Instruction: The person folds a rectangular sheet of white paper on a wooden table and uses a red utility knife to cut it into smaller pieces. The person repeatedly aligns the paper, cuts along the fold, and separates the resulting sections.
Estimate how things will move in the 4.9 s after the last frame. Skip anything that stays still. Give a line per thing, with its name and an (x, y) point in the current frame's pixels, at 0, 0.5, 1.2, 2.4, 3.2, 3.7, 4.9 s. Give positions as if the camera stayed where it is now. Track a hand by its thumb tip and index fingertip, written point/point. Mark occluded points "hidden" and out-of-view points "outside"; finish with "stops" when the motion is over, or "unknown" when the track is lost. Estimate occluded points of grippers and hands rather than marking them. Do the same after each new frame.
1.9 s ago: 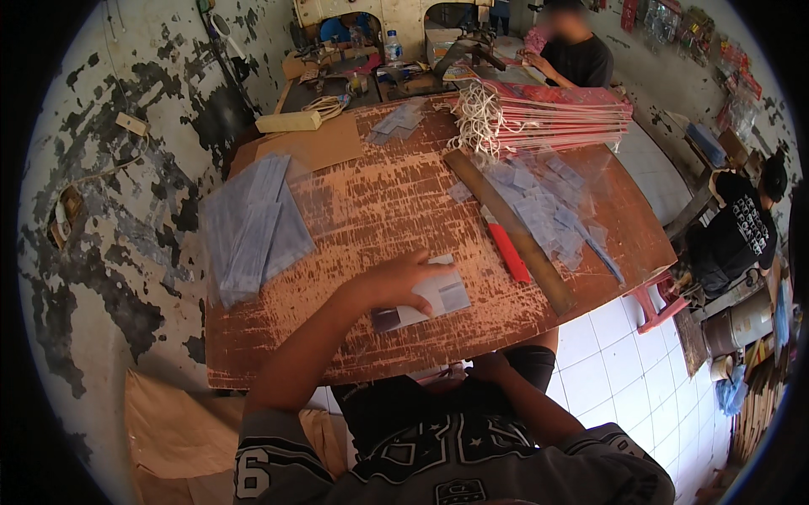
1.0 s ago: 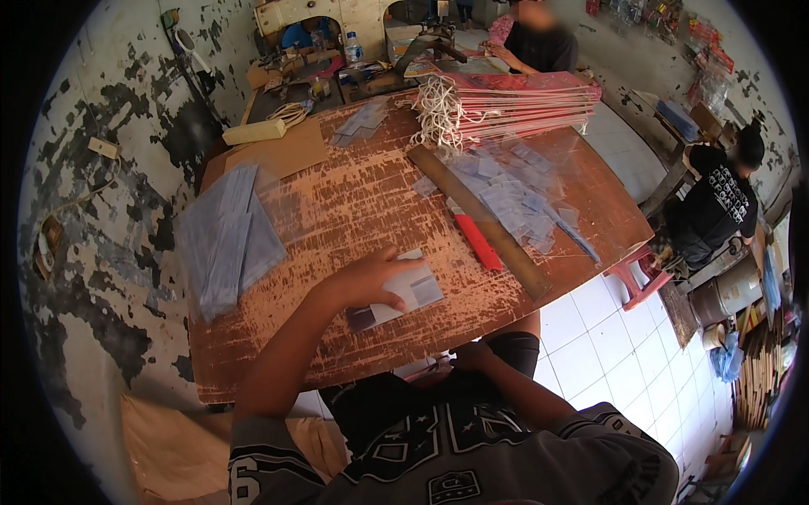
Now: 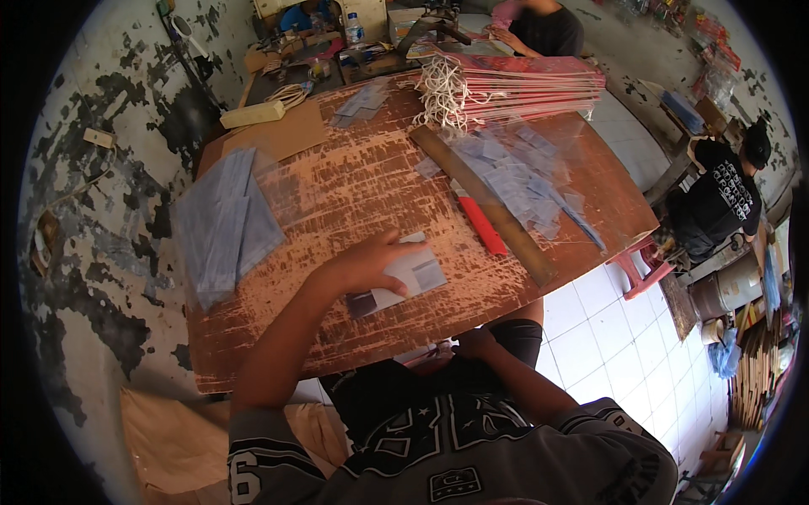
red utility knife: (478, 220) (478, 220) (477, 214) (537, 260) (449, 301) (448, 303) (463, 324)
right hand: (449, 352)/(453, 338) (449, 347)/(451, 337) (490, 251)/(491, 227) (525, 273)/(522, 242) (449, 321)/(439, 277) (446, 321)/(438, 281) (462, 343)/(451, 296)

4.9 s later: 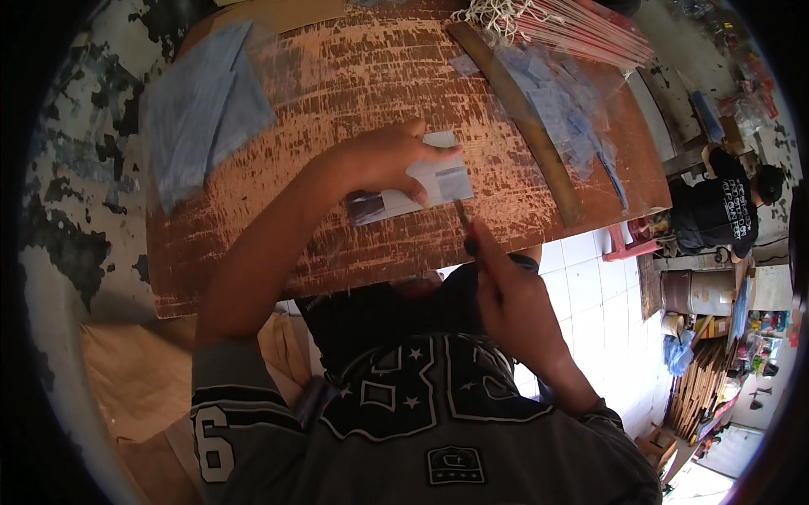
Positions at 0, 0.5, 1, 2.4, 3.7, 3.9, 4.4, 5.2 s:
red utility knife: (478, 250) (463, 221) (460, 220) (496, 165) (488, 151) (492, 151) (506, 146) (514, 148)
right hand: (481, 274)/(481, 216) (469, 243)/(465, 191) (465, 241)/(462, 192) (527, 171)/(508, 155) (517, 153)/(498, 139) (520, 152)/(501, 139) (532, 146)/(511, 132) (539, 150)/(520, 138)

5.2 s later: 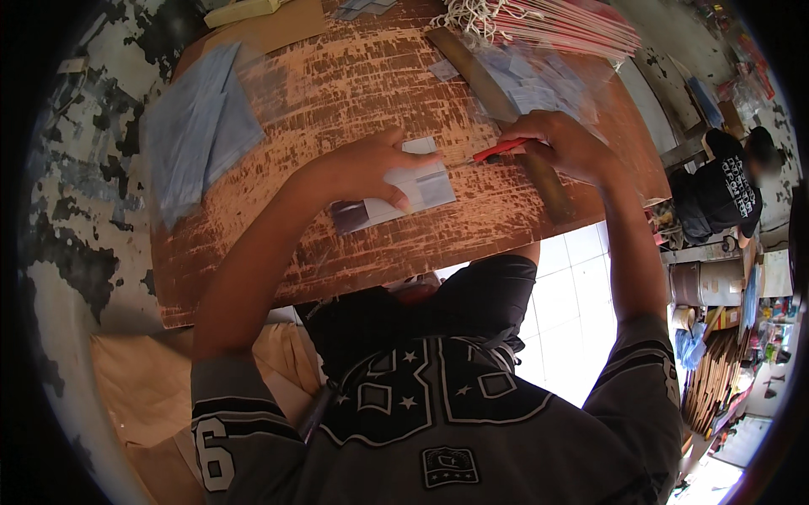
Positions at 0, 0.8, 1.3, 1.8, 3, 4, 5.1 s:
red utility knife: (498, 149) (536, 247) (488, 283) (512, 241) (461, 258) (461, 255) (410, 238)
left hand: (397, 215)/(436, 161) (403, 215)/(438, 156) (406, 212)/(442, 151) (408, 213)/(431, 129) (399, 205)/(431, 161) (367, 197)/(401, 183) (374, 189)/(403, 181)
right hand: (524, 149)/(504, 139) (550, 256)/(537, 218) (556, 347)/(527, 297) (530, 192)/(505, 205) (445, 236)/(419, 213) (443, 235)/(418, 212) (415, 245)/(405, 222)

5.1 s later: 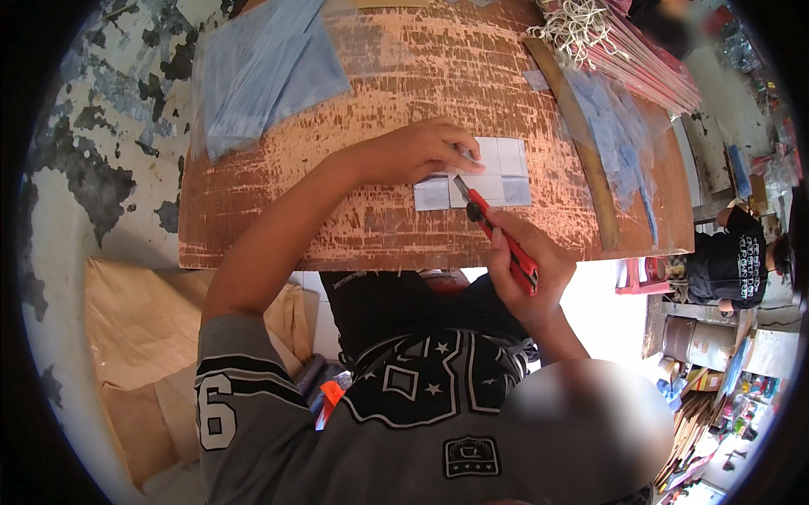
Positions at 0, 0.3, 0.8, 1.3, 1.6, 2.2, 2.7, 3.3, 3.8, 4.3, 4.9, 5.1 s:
red utility knife: (494, 230) (484, 227) (484, 223) (484, 221) (485, 222) (483, 242) (479, 230) (478, 234) (480, 244) (480, 254) (483, 261) (510, 250)
right hand: (494, 238)/(495, 213) (485, 232)/(483, 207) (486, 226)/(484, 200) (485, 225)/(484, 200) (486, 228)/(486, 203) (483, 249)/(482, 223) (480, 234)/(477, 211) (477, 240)/(476, 215) (481, 247)/(478, 224) (482, 261)/(479, 237) (487, 270)/(484, 245) (514, 259)/(516, 236)

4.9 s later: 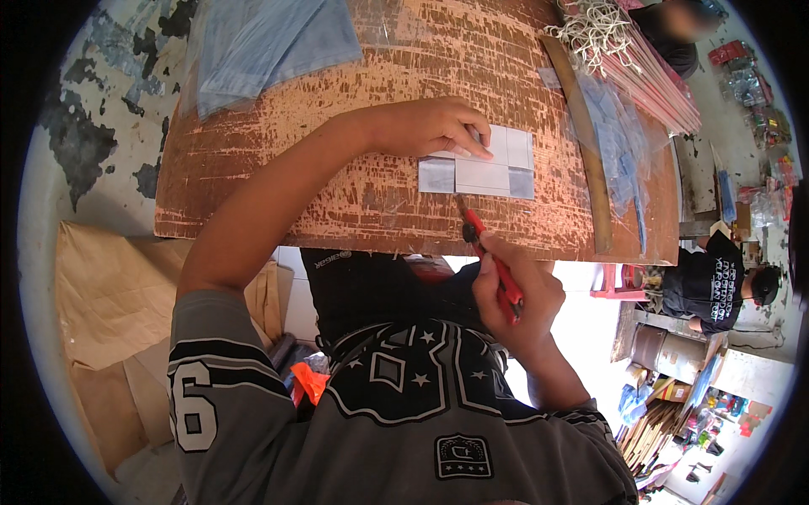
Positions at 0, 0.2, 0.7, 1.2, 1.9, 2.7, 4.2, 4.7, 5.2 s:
red utility knife: (487, 251) (514, 242) (503, 173) (499, 157) (502, 153) (520, 149) (649, 297) (534, 311) (536, 323)
left hand: (464, 151)/(493, 161) (462, 153)/(494, 161) (457, 154)/(487, 156) (454, 150)/(483, 154) (452, 150)/(479, 154) (453, 150)/(475, 154) (442, 152)/(480, 159) (455, 158)/(477, 157) (482, 194)/(493, 122)
right hand: (488, 261)/(490, 235) (517, 252)/(521, 229) (521, 185)/(513, 166) (514, 166)/(505, 149) (518, 161)/(510, 145) (535, 157)/(525, 142) (666, 287)/(652, 283) (554, 311)/(543, 308) (558, 317)/(545, 316)

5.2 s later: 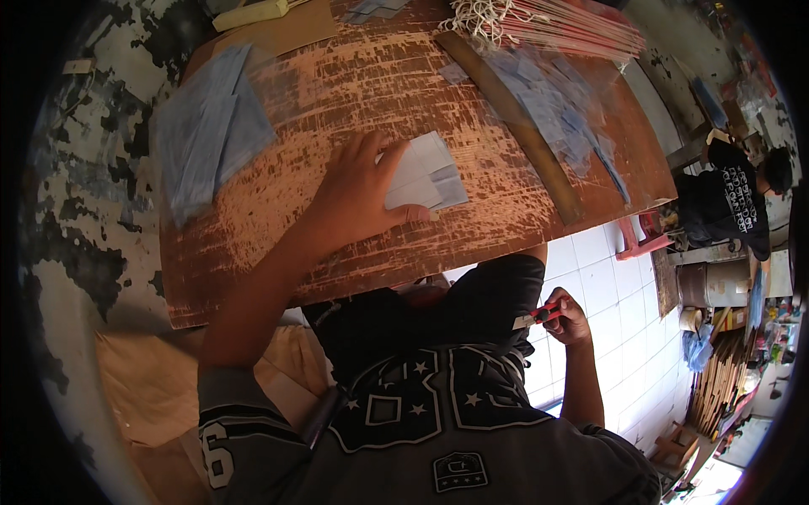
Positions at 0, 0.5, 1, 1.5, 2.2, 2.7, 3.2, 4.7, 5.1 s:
red utility knife: (541, 314) (534, 312) (531, 314) (589, 288) (518, 132) (484, 120) stops
white T-shaped paper template: (403, 177) (406, 179) (406, 167) (289, 136) (270, 161) stops
left hand: (422, 214)/(406, 144) (419, 222)/(406, 135) (420, 201)/(402, 116) (305, 164)/(280, 101) (353, 234)/(339, 200) (358, 244)/(340, 204) (359, 242)/(344, 207) (356, 238)/(335, 203) (356, 238)/(337, 201)
right hand: (563, 300)/(551, 303) (555, 296)/(544, 299) (554, 296)/(538, 298) (629, 271)/(602, 270) (533, 157)/(532, 127) (494, 146)/(493, 114) (486, 170)/(487, 143) (475, 187)/(475, 155) (475, 187)/(476, 156)

